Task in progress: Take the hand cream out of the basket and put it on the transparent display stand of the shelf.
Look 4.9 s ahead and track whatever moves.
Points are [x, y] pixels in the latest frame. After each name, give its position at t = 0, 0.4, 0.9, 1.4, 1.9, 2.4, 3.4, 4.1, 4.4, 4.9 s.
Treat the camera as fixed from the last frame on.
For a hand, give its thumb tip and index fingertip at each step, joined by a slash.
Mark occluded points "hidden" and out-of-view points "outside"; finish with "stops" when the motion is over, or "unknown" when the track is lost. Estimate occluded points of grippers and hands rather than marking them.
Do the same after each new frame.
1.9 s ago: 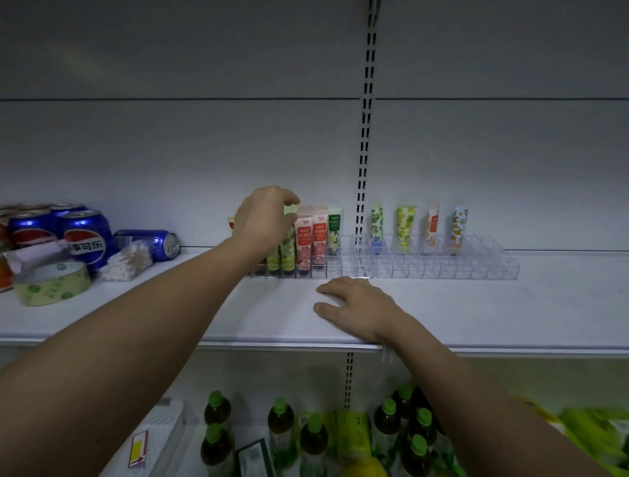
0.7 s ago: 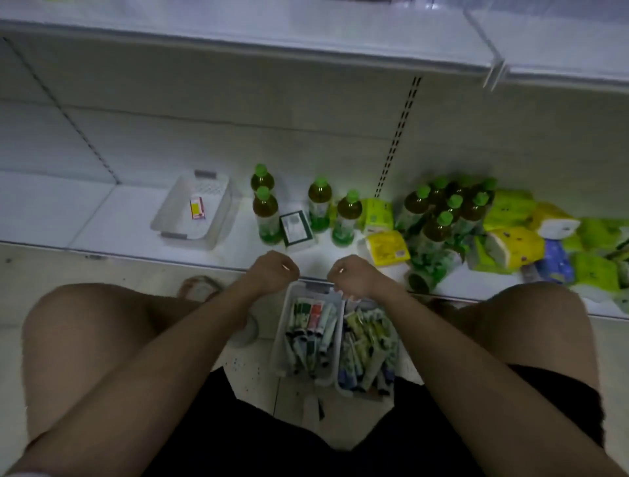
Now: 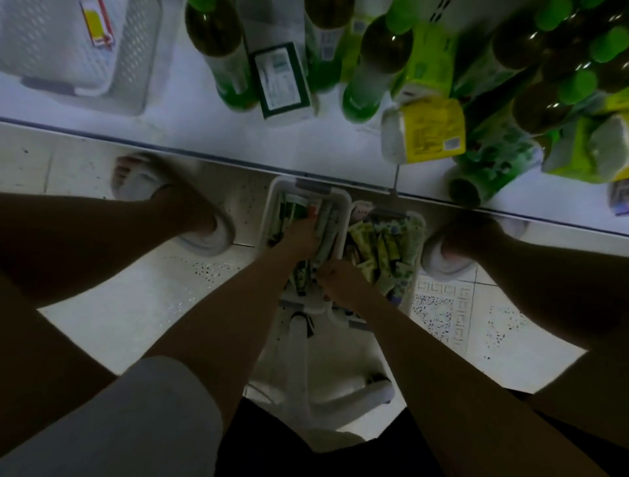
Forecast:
pink hand cream tube: [313, 210] [297, 220] [275, 232] [266, 228] [276, 144] hidden hidden hidden hidden hidden
green and white hand cream tube: hidden hidden hidden [309, 238] [314, 184] hidden hidden hidden hidden hidden
left hand: [326, 223]/[323, 231] [319, 250]/[313, 245] [288, 248]/[274, 235] [278, 246]/[265, 231] [275, 149]/[272, 167] unknown

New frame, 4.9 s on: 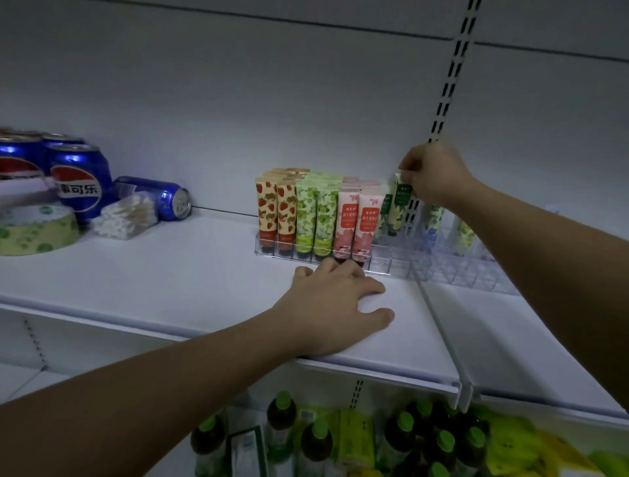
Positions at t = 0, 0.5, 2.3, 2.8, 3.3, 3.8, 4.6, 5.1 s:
green and white hand cream tube: hidden hidden hidden hidden outside outside [226, 250] [548, 50]
right hand: [402, 172]/[400, 170] [416, 180]/[417, 175] unknown

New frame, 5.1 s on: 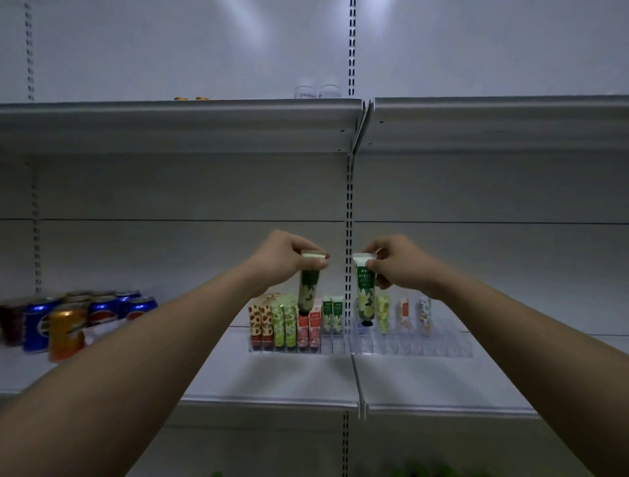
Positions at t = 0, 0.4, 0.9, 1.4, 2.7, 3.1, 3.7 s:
green and white hand cream tube: [310, 282] [323, 287] [327, 303] [326, 315] stops
green and white hand cream tube: [366, 288] [359, 291] [352, 296] [349, 300] [348, 302] [348, 313] [348, 314]
left hand: [329, 259]/[330, 255] [328, 268]/[328, 267] [333, 286]/[333, 286] [330, 298]/[329, 297] [330, 299]/[330, 297] [329, 299]/[329, 297] [335, 283]/[326, 277]
right hand: [368, 263]/[362, 257] [360, 268]/[360, 270] [353, 278]/[350, 278] [351, 280]/[348, 280] [351, 282]/[346, 282] [351, 295]/[345, 294] [345, 279]/[347, 281]

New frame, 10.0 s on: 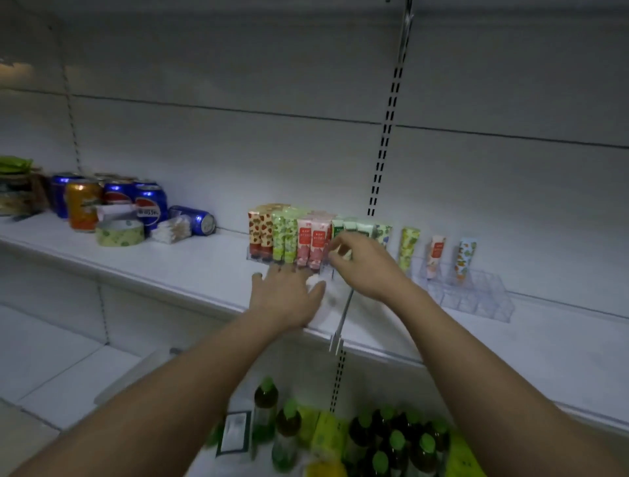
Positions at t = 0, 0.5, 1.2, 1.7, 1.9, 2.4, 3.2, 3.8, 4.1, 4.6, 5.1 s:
green and white hand cream tube: hidden hidden hidden hidden outside outside [253, 284] [335, 231] [338, 230] [336, 233] [337, 235]
green and white hand cream tube: hidden hidden hidden hidden outside outside [301, 357] [374, 238] [372, 235] [363, 227] [364, 229]
left hand: [322, 280]/[312, 268] [167, 365]/[166, 363] outside outside outside outside [257, 292]/[264, 253] [343, 205]/[344, 202] [348, 210]/[347, 208] [346, 213]/[346, 209] [345, 215]/[345, 212]
right hand: [327, 250]/[328, 249] [202, 379]/[204, 386] outside outside outside outside [294, 334]/[302, 325] [375, 211]/[373, 211] [377, 209]/[373, 209] [369, 203]/[363, 203] [370, 205]/[364, 205]

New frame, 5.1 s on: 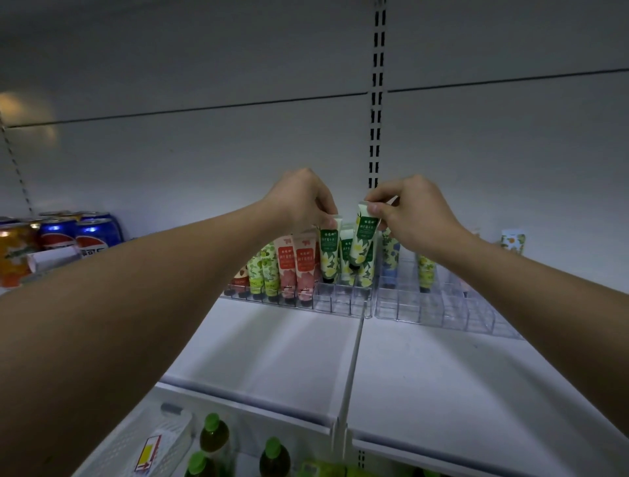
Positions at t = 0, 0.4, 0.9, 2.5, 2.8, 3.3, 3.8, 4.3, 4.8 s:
green and white hand cream tube: [329, 250] [327, 263] stops
green and white hand cream tube: [364, 237] [364, 241] [354, 241] [326, 300] stops
left hand: [336, 222]/[336, 216] [330, 234]/[329, 227] [320, 326]/[320, 312] outside/[127, 465] outside outside outside outside outside
right hand: [368, 202]/[360, 204] [368, 206]/[361, 205] [357, 202]/[350, 203] [118, 449]/outside outside unknown

